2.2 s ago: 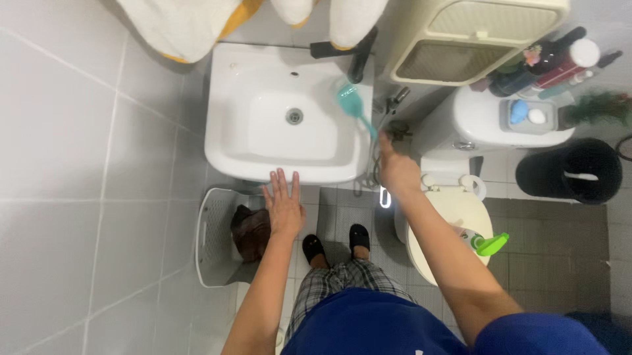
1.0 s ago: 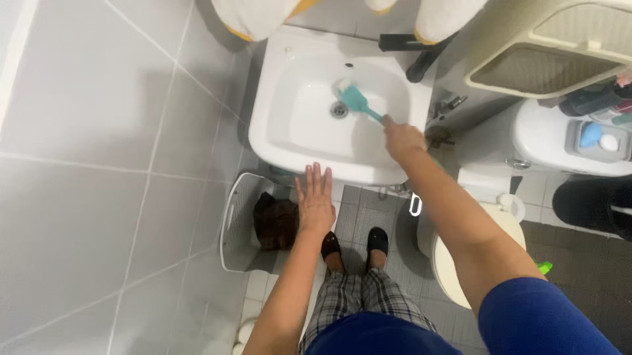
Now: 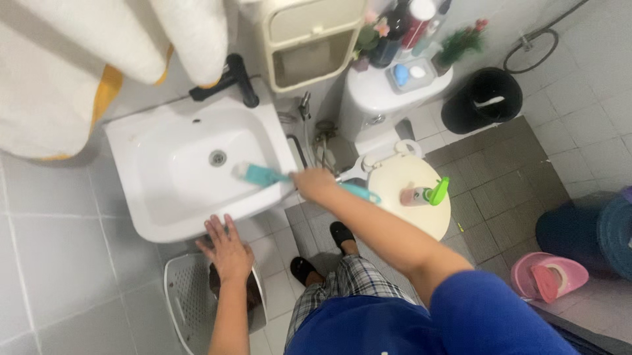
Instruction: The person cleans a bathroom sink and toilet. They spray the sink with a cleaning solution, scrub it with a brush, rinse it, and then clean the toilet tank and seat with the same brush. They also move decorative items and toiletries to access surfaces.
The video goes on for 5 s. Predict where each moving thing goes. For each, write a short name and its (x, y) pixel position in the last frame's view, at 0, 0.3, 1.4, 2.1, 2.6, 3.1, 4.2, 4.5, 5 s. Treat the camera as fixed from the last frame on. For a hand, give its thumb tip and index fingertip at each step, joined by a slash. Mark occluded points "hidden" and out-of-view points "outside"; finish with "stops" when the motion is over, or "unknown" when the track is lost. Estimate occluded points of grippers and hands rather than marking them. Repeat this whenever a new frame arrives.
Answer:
teal scrub brush: (291, 178) (347, 172) (409, 188) (393, 176) stops
small vase of yellow and pink flowers: (369, 37) (369, 37) (383, 56) (400, 87) (292, 163) (166, 185) (176, 185) (168, 185) (170, 169)
dark pump bottle: (391, 35) (391, 35) (391, 35) (391, 35) (389, 50) (356, 96) (206, 157) (192, 155) (187, 145)
left hand: (243, 244)/(225, 212) (248, 226)/(220, 203) (386, 85)/(373, 87) (397, 115)/(389, 110) (316, 174)/(310, 158) (201, 184)/(180, 176) (207, 178)/(188, 173) (212, 190)/(194, 189) (273, 164)/(255, 154)
right hand: (300, 184)/(291, 175) (369, 188)/(363, 180) (400, 196)/(404, 197) (435, 118)/(441, 111) (397, 38)/(409, 21) (375, 85)/(374, 71) (208, 147)/(194, 135) (219, 146)/(196, 121) (361, 126)/(354, 116)

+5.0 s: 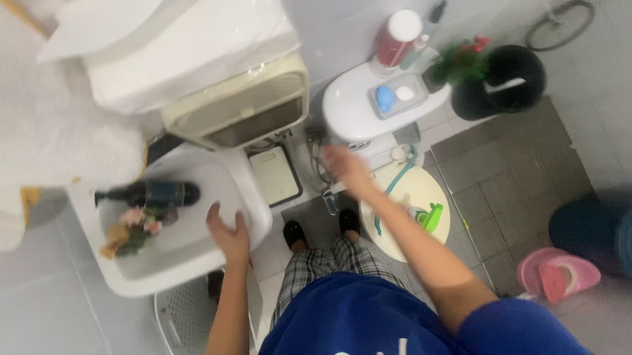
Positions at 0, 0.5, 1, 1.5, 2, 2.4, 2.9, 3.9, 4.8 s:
gray soap dish with soaps: (397, 96) (397, 96) (393, 94) (387, 116) (261, 190) (201, 204) (207, 198) (210, 194) (210, 194)
potted plant with red berries: (457, 64) (457, 64) (457, 64) (461, 66) (464, 59) (390, 128) (225, 219) (231, 214) (231, 214)
red bottle with white cap: (397, 40) (397, 40) (397, 40) (397, 40) (397, 40) (397, 40) (397, 40) (397, 40) (386, 49)
left hand: (237, 215)/(216, 205) (370, 143)/(353, 110) (398, 119)/(389, 75) (390, 140)/(387, 94) (281, 213)/(243, 177) (214, 222)/(182, 200) (217, 218)/(186, 193) (220, 232)/(203, 207) (205, 229)/(181, 217)
right hand: (330, 166)/(321, 157) (423, 97)/(428, 94) (418, 100)/(417, 97) (437, 94)/(459, 88) (421, 79)/(467, 73) (362, 143)/(379, 134) (237, 236)/(230, 221) (277, 182)/(265, 169) (374, 57)/(404, 16)

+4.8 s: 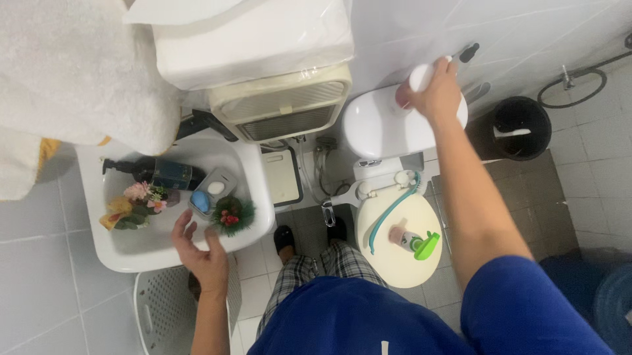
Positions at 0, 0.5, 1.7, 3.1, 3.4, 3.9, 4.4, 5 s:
red bottle with white cap: (416, 85) (335, 189) (162, 218) (169, 210) stops
small clear bottle with white top: (440, 87) (440, 87) (440, 87) (395, 142) (377, 158) (356, 172) (146, 254) (156, 239)
small clear bottle with white top: hidden (437, 72) (437, 72) (437, 72) (448, 73) (436, 94) (211, 227) (186, 225)
left hand: (209, 229)/(188, 213) (317, 233)/(292, 196) (182, 227)/(142, 234) (410, 146)/(399, 134) (398, 159)/(384, 149) (372, 178)/(357, 166) (159, 245)/(137, 249) (167, 239)/(154, 230)
right hand: (405, 91)/(441, 59) (320, 208)/(340, 173) (441, 114)/(442, 112) (422, 121)/(417, 117) (444, 75)/(462, 55) (438, 96)/(443, 88) (221, 233)/(212, 222) (188, 239)/(184, 229)

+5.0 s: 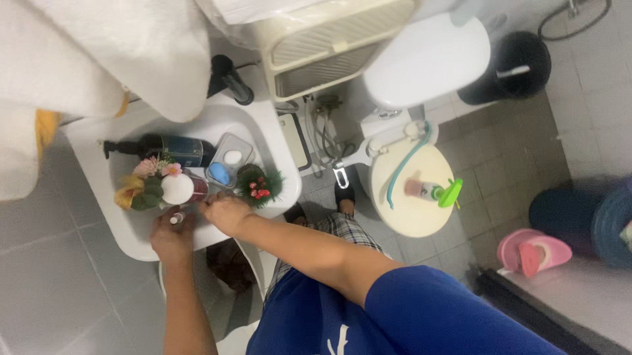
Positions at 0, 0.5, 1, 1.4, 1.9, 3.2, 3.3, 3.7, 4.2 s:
small clear bottle with white top: (209, 200) (225, 173) stops
tall clear bottle with black top: (466, 10) (466, 10) (466, 10) (491, 24) (469, 58) (232, 197) (234, 196) (237, 205) (236, 201)
left hand: (192, 216)/(177, 208) (180, 220)/(168, 216) (198, 216)/(185, 214) (276, 205)/(268, 196) (331, 176)/(329, 167) (249, 196)/(228, 184) (250, 195)/(230, 183) (251, 203)/(234, 187) (224, 243)/(192, 236)
right hand: (215, 214)/(208, 205) (252, 211)/(239, 200) (488, 43)/(495, 37) (480, 29)/(505, 15) (456, 62)/(482, 42) (338, 130)/(337, 127) (336, 118)/(336, 113) (323, 107)/(325, 107) (337, 95)/(336, 90)

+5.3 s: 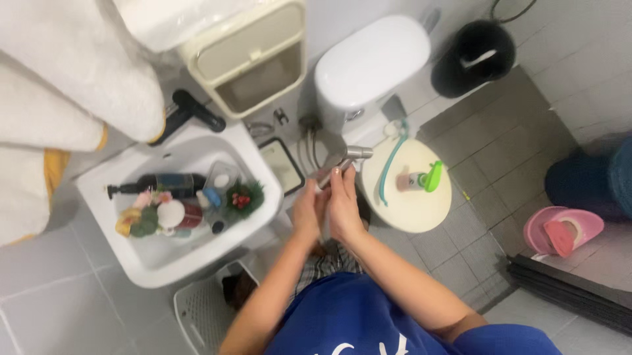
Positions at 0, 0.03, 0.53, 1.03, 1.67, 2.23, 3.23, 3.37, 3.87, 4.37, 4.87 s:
spray bottle with green trigger: (418, 180) (418, 180) (418, 180) (418, 180) (418, 180) (418, 180) (418, 180) (418, 180) (418, 180) (418, 180) (439, 166)
chrome bidet sprayer: (344, 163) (344, 161) (344, 160) (347, 141) (378, 137) (356, 164) hidden hidden hidden (271, 122) (271, 122)
left hand: (329, 192)/(322, 174) (336, 189)/(327, 170) (352, 196)/(337, 181) (372, 185)/(357, 171) (393, 174)/(383, 161) (371, 197)/(357, 185) (312, 192)/(298, 181) (308, 193)/(294, 181) (319, 194)/(309, 179) (340, 192)/(332, 180) (365, 197)/(357, 185)
right hand: (333, 174)/(334, 161) (334, 170)/(336, 159) (345, 162)/(343, 165) (369, 165)/(362, 151) (397, 154)/(393, 143) (367, 180)/(365, 170) (302, 111)/(301, 108) (298, 115)/(298, 112) (296, 127)/(295, 122) (393, 203)/(410, 198) (426, 157)/(441, 152)

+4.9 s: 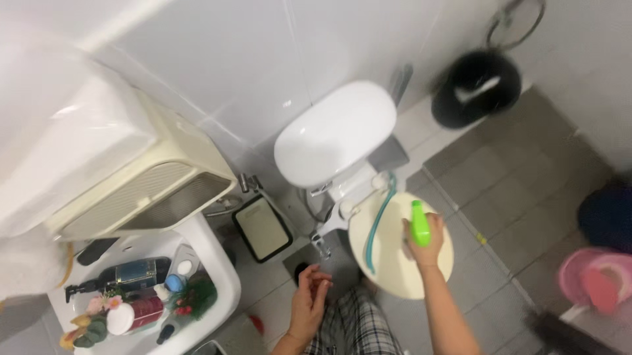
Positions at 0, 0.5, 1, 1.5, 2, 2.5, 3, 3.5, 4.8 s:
teal scrub brush: (375, 223) (375, 223) (375, 223) (375, 223) (375, 223) (375, 223) (391, 209) (344, 203) (323, 192)
spray bottle with green trigger: (419, 233) (377, 199) (405, 235) (431, 280) (433, 242) (420, 240) (419, 245) stops
left hand: (325, 281)/(318, 265) (345, 268)/(337, 248) (332, 282)/(324, 264) (354, 288)/(348, 272) (371, 284)/(365, 274) (372, 281)/(368, 273) (346, 291)/(344, 287) (307, 290)/(305, 281) (318, 265)/(316, 254)
right hand: (404, 222)/(421, 216) (362, 174)/(367, 149) (384, 206)/(390, 184) (412, 242)/(418, 230) (421, 235)/(437, 231) (402, 255)/(420, 255) (378, 246)/(388, 240) (370, 246)/(372, 240) (361, 201)/(368, 196)

